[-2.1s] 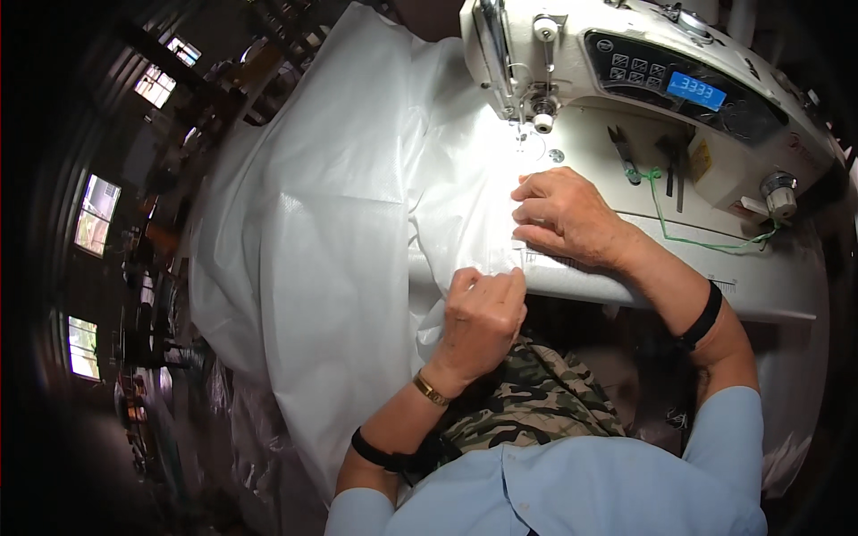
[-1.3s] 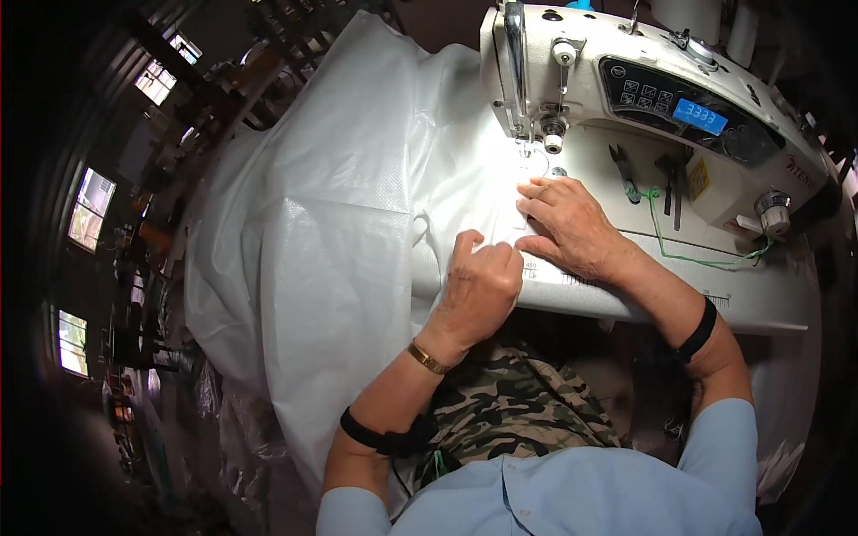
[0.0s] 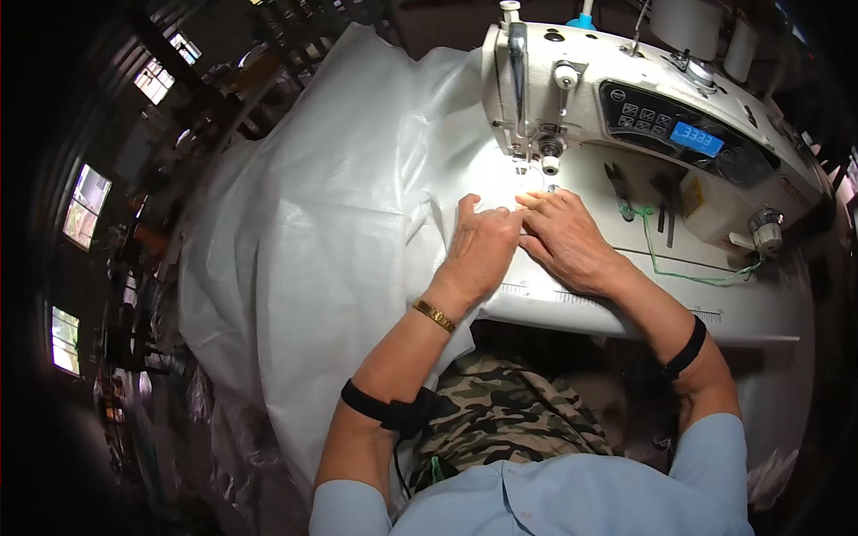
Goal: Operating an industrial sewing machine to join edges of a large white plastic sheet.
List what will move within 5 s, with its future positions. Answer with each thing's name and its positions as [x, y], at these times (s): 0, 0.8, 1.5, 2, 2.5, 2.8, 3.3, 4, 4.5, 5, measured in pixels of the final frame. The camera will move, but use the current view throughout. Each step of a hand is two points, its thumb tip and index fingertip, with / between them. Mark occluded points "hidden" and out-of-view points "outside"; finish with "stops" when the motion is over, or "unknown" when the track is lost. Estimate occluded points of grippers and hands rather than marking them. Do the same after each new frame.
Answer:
large white plastic sheet: [338, 248] [337, 236] [336, 240] [347, 237] [342, 239] [327, 239] [327, 230] stops
black thread snips: [619, 189] [619, 189] [619, 189] [619, 189] [616, 176] [615, 179] [555, 197] [515, 188] [508, 192] [544, 206]
left hand: [513, 231]/[512, 232] [510, 220]/[511, 217] [508, 237]/[510, 236] [511, 223]/[510, 223] [500, 182]/[498, 186] [476, 171]/[473, 174] [474, 194]/[472, 190] [473, 196]/[472, 191] [474, 198]/[471, 193] [470, 201]/[466, 200]
right hand: [523, 242]/[520, 211] [546, 171]/[547, 167] [549, 164]/[549, 163] [552, 171]/[559, 169] [589, 198]/[607, 178] [597, 204]/[615, 192] [574, 209]/[573, 207] [514, 201]/[532, 190] [507, 199]/[524, 195] [539, 211]/[558, 207]

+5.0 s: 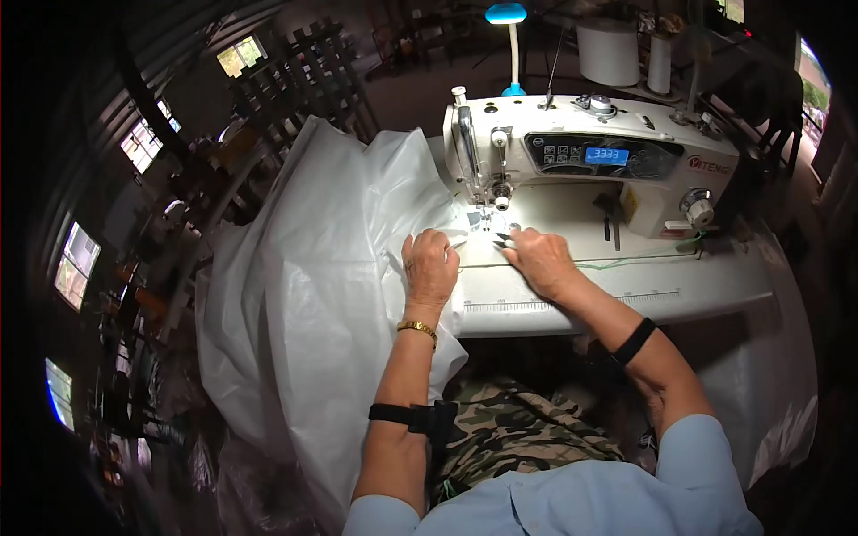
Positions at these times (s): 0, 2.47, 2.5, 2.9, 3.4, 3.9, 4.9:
large white plastic sheet: [326, 288] [363, 359] [354, 367] [268, 513] outside outside hidden
black thread snips: [507, 241] [556, 236] stops
large white plastic sheet: hidden hidden hidden [260, 419] [260, 419] [260, 419] [263, 368]
left hand: [447, 249]/[444, 249] [363, 486]/[350, 489] [357, 492]/[346, 496] outside outside [338, 419]/[326, 413] [325, 396]/[324, 401]
right hand: [506, 249]/[521, 243] [445, 408]/[424, 402] [435, 399]/[414, 394] [405, 316]/[399, 312] [410, 305]/[401, 293] [417, 312]/[405, 287] [419, 319]/[403, 295]

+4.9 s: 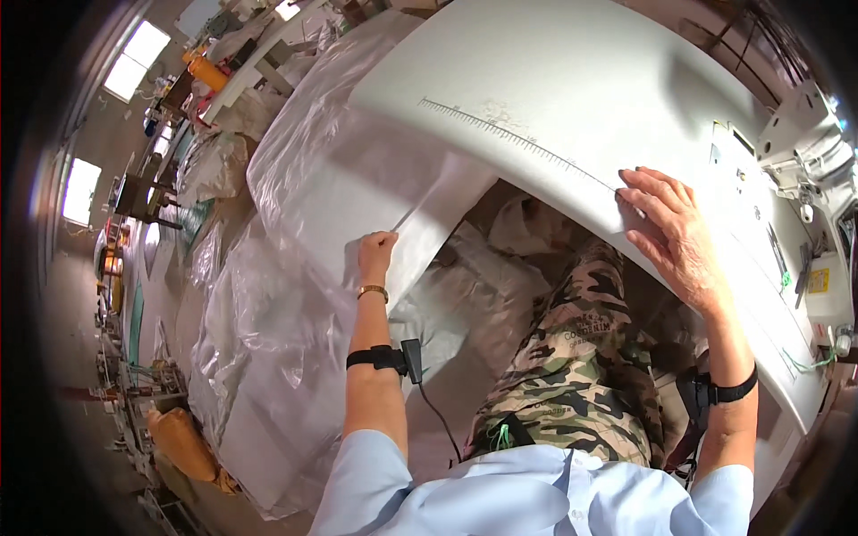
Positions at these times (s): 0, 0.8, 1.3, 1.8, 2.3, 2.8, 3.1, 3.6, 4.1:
large white plastic sheet: [375, 201] [388, 209] [396, 215] [551, 448] [658, 432] [626, 376] [627, 368] [624, 371] [610, 356]
left hand: [396, 235]/[390, 240] [384, 234]/[380, 235] [394, 305]/[394, 308] [454, 483]/[452, 480] [597, 383]/[603, 380] [626, 421]/[612, 400] [638, 410]/[625, 400] [634, 399]/[624, 399] [625, 392]/[620, 392]
right hand: [632, 234]/[629, 192] [635, 230]/[628, 191] [578, 302]/[562, 273] [573, 315]/[564, 310] [568, 459]/[563, 444] [646, 381]/[640, 385] [658, 377]/[651, 385] [648, 383]/[644, 389] [647, 371]/[644, 360]

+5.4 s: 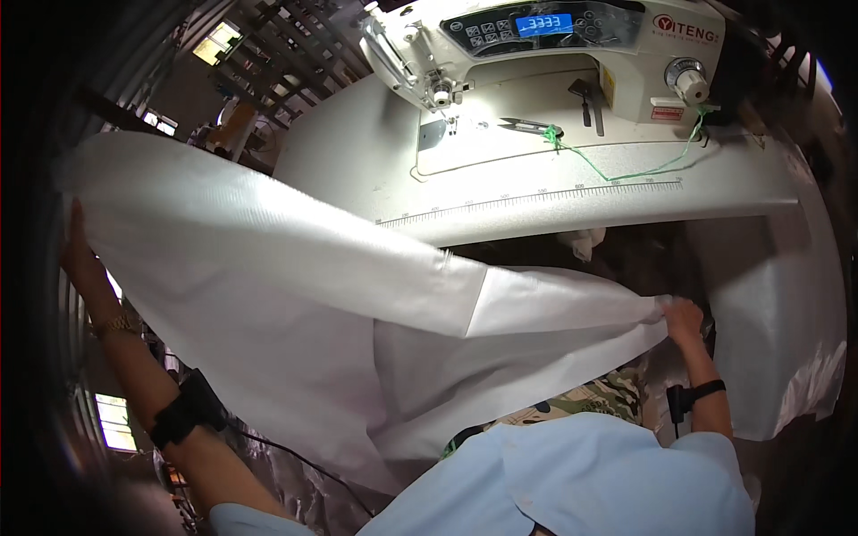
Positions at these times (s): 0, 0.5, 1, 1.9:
large white plastic sheet: [369, 322] [390, 333] [432, 298] [486, 311]
right hand: [666, 303]/[670, 307] [524, 380]/[516, 345] [578, 308]/[563, 311] [620, 385]/[626, 377]

